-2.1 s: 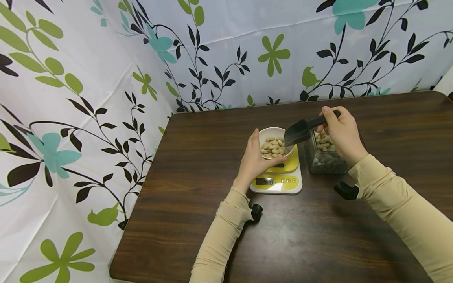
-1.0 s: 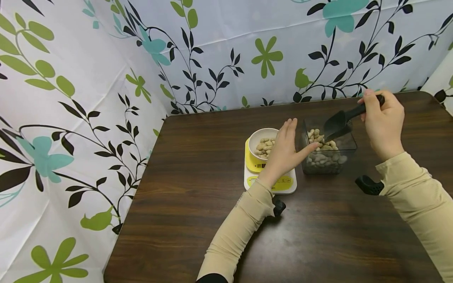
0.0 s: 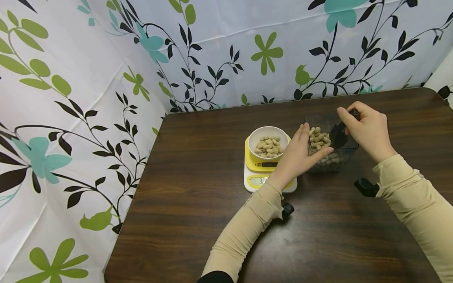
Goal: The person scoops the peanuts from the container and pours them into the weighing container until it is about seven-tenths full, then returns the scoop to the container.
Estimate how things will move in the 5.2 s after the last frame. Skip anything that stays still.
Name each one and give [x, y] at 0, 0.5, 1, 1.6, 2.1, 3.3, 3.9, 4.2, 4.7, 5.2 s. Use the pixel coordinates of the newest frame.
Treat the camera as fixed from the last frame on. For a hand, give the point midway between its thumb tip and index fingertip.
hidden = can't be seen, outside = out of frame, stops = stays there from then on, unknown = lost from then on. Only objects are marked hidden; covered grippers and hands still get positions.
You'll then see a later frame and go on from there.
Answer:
black plastic scoop: [342, 132] [339, 136] [337, 136] [339, 137] [336, 137] [334, 137] [334, 137] [339, 135] [346, 133] [350, 131]
scoopful of peanuts: hidden hidden hidden hidden hidden [316, 141] [317, 142] [320, 141] [323, 138] [327, 135]
right hand: [336, 115] [329, 125] [340, 120] [337, 126] [348, 122] [350, 120] [351, 120] [360, 119] [367, 121] [372, 120]

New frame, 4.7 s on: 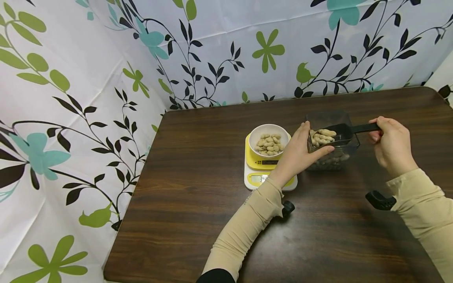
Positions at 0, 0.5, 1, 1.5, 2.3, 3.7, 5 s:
black plastic scoop: [347, 131] [351, 129] [354, 127] [355, 122] [308, 114] [293, 123] [329, 102]
scoopful of peanuts: [323, 137] [328, 134] [332, 131] [330, 125] [289, 119] [269, 143] hidden
right hand: [368, 119] [373, 119] [378, 118] [378, 112] [329, 102] [310, 106] [358, 87]

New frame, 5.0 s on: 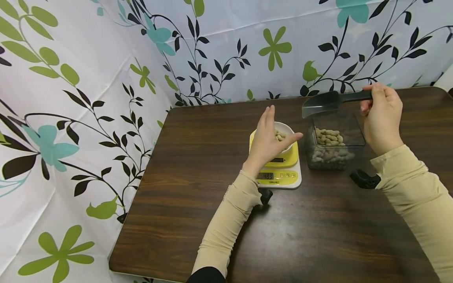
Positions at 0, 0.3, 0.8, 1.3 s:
black plastic scoop: [335, 100] [350, 109] [343, 124] [340, 129]
left hand: [282, 120] [304, 123] [320, 131] unknown
right hand: [365, 85] [381, 95] [367, 108] [359, 112]

